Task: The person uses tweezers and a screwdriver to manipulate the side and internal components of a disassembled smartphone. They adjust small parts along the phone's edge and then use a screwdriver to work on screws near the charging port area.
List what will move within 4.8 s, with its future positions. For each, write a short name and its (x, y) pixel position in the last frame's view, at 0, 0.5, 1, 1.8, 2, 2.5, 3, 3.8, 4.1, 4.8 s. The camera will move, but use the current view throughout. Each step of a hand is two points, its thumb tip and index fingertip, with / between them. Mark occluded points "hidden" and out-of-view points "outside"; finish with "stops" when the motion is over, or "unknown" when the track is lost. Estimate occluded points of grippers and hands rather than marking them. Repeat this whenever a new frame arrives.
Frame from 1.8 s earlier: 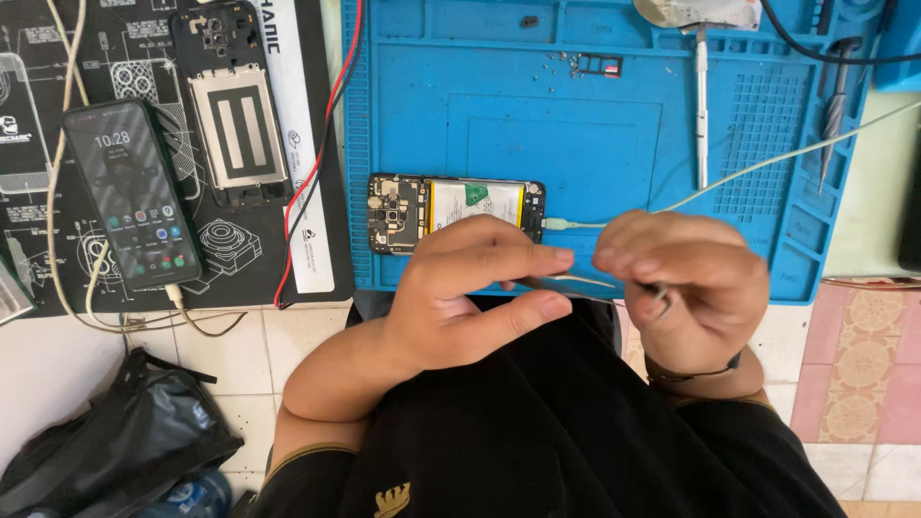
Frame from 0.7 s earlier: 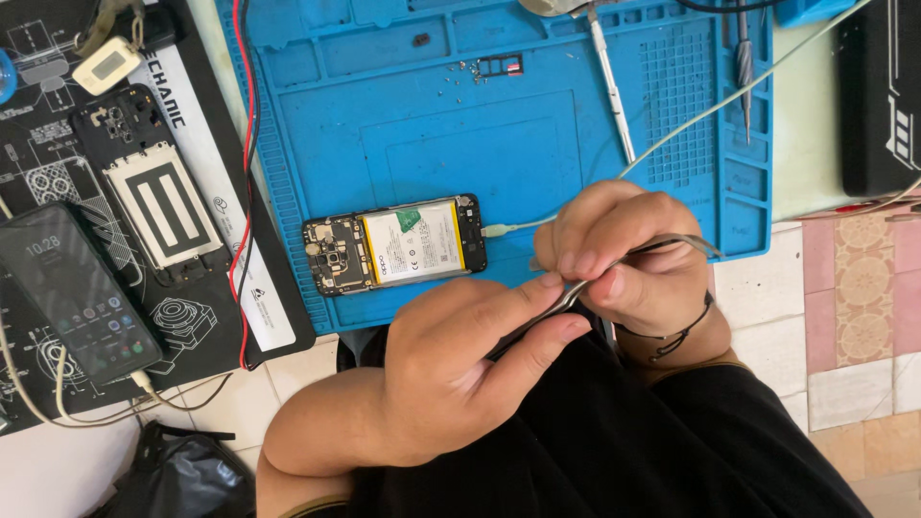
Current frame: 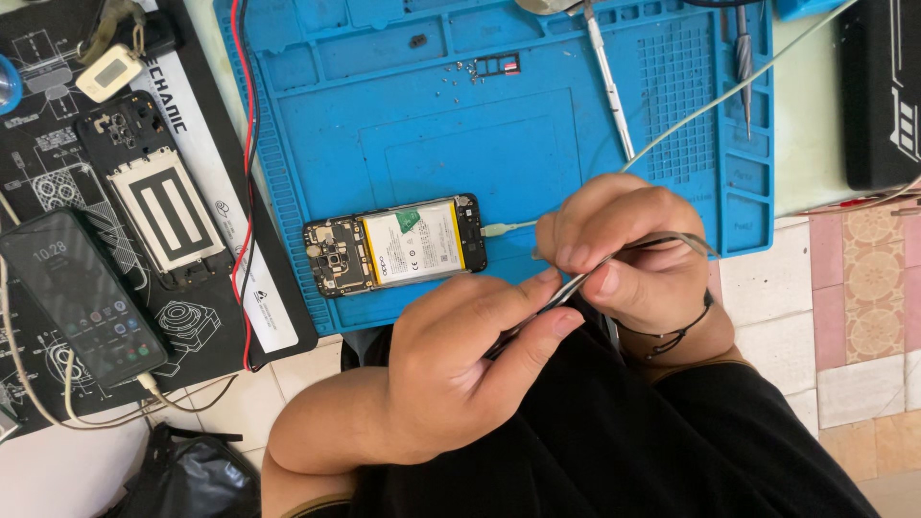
disassembled black smartphone: (394, 245) (394, 245) (394, 245) (394, 245) (394, 245) (394, 245) (450, 220) (523, 145) (521, 141) (576, 162)
straight silver tweezers: (535, 312) (549, 280) (502, 288) (457, 296) (457, 285) (557, 229) (816, 166) (821, 179) (750, 221) (818, 196)
curved black-handled tweezers: (652, 242) (642, 247) (568, 155) outside outside hidden hidden outside stops
left hand: (569, 322)/(551, 282) (553, 298)/(553, 280) (483, 279)/(523, 281) (434, 276)/(475, 280) (427, 260)/(471, 242) (508, 201)/(541, 189) (447, 268)/(446, 191) (534, 198)/(506, 140) (521, 115)/(561, 134) (593, 194)/(574, 141)
right hand: (600, 282)/(593, 256) (585, 272)/(586, 241) (579, 160)/(542, 94) outside outside (537, 245)/(510, 271) (850, 171)/(791, 131) (820, 188)/(793, 164) (735, 240)/(711, 191) (790, 198)/(770, 189)

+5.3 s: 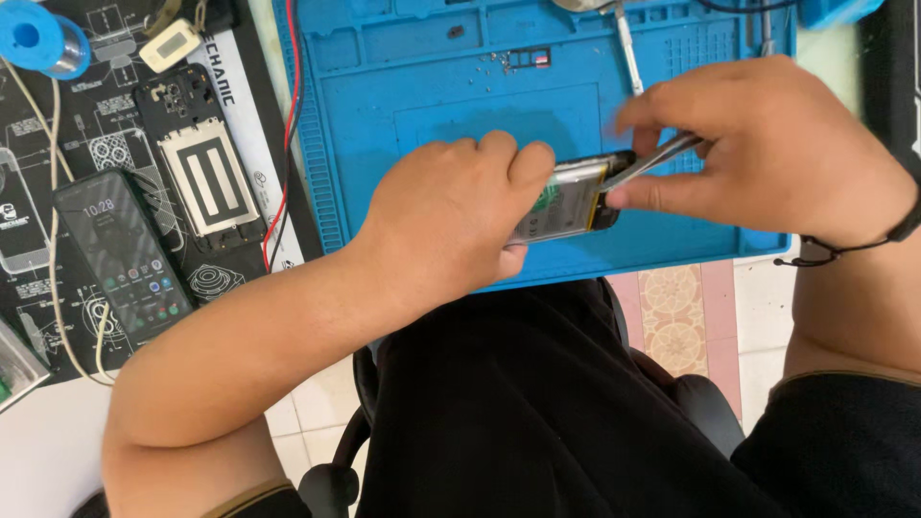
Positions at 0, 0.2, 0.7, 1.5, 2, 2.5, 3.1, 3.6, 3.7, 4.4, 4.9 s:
disassembled black smartphone: (544, 204) (552, 196) (575, 211) (558, 221) (574, 186) (596, 212) (606, 224) (613, 229) (616, 229) (628, 227) (631, 227)
straight silver tweezers: (662, 155) (640, 198) (713, 220) (650, 328) (720, 300) (825, 260) (811, 273) (812, 272) (811, 272) (834, 255) (836, 258)
left hand: (514, 248)/(523, 175) (525, 228)/(516, 181) (528, 263)/(534, 231) (472, 195)/(516, 159) (604, 201)/(581, 150) (638, 294)/(613, 208) (649, 316)/(623, 225) (657, 321)/(631, 230) (654, 322)/(632, 220) (676, 312)/(648, 212) (678, 314)/(650, 211)
right hand: (622, 208)/(618, 136) (607, 223)/(616, 179) (652, 222)/(688, 164) (600, 243)/(615, 211) (667, 254)/(636, 210) (722, 286)/(747, 229) (718, 287)/(738, 249) (716, 283)/(736, 242) (720, 284)/(740, 243) (738, 267)/(759, 234) (743, 270)/(763, 238)

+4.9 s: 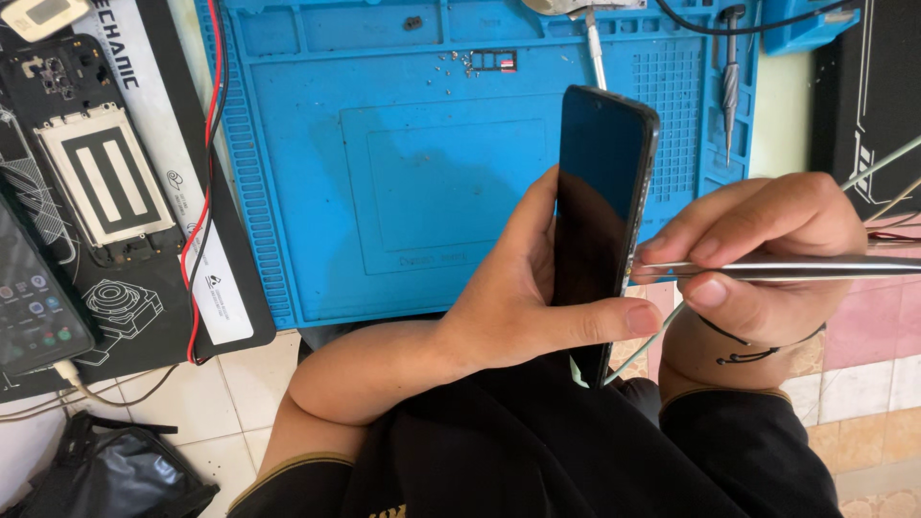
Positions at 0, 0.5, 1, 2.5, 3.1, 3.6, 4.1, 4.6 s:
straight silver tweezers: (789, 268) (789, 273) (806, 252) (804, 259) stops
left hand: (641, 323)/(614, 214) (639, 326)/(610, 175) (663, 318)/(629, 195) (659, 315)/(623, 186) stops
right hand: (701, 276)/(721, 245) (699, 276)/(719, 248) (726, 264)/(742, 226) (712, 267)/(727, 239) stops

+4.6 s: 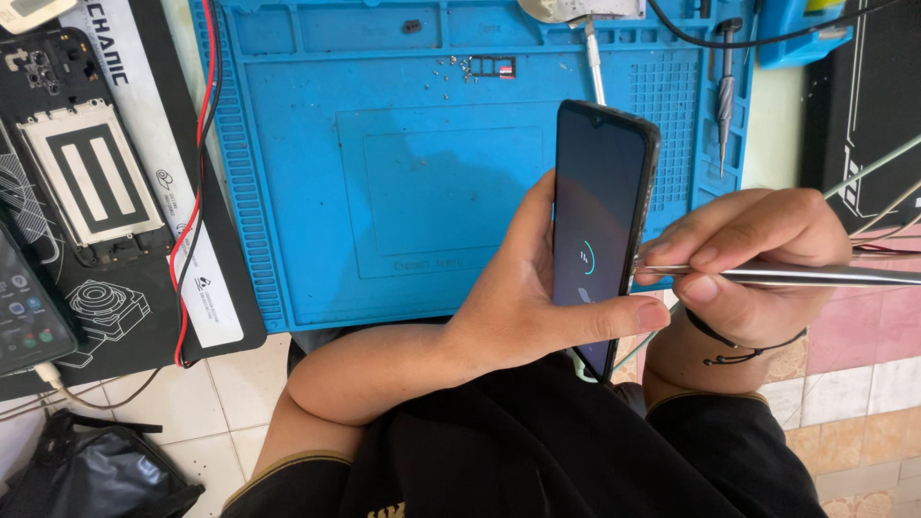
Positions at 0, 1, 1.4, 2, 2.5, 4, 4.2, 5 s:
left hand: (649, 321)/(614, 188) (647, 318)/(611, 187) (646, 318)/(610, 187) (651, 318)/(615, 186) (648, 316)/(615, 191) (647, 319)/(611, 212) (650, 317)/(613, 202) (645, 313)/(611, 185)

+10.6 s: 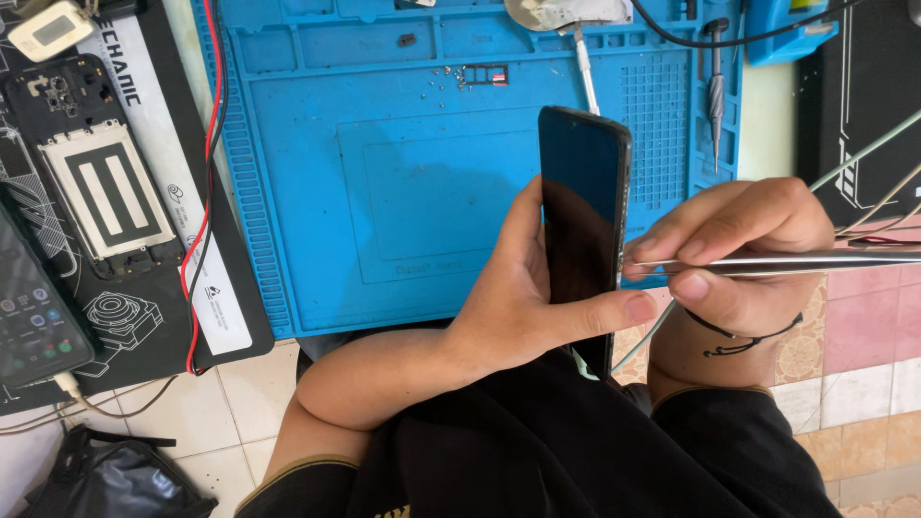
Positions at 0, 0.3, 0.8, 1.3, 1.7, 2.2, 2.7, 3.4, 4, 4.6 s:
disassembled black smartphone: (583, 240) (581, 240) (581, 243) (583, 245) (559, 241) (543, 217) (548, 216) (561, 226) (568, 229) (570, 230)
straight silver tweezers: (777, 262) (777, 260) (777, 263) (777, 267) (738, 251) (724, 216) (734, 216) (760, 227) (773, 233) (776, 236)
left hand: (642, 307)/(601, 201) (636, 308)/(598, 206) (636, 310)/(600, 210) (643, 311)/(602, 215) (612, 290)/(573, 217) (585, 253)/(556, 194) (596, 253)/(565, 190) (611, 266)/(570, 197) (626, 277)/(583, 203) (626, 281)/(591, 184)
right hand: (689, 270)/(707, 244) (686, 270)/(698, 244) (681, 275)/(694, 249) (682, 277)/(698, 251) (641, 264)/(665, 247) (612, 231)/(634, 214) (621, 231)/(643, 213) (642, 236)/(663, 220) (656, 244)/(680, 224) (659, 244)/(679, 225)

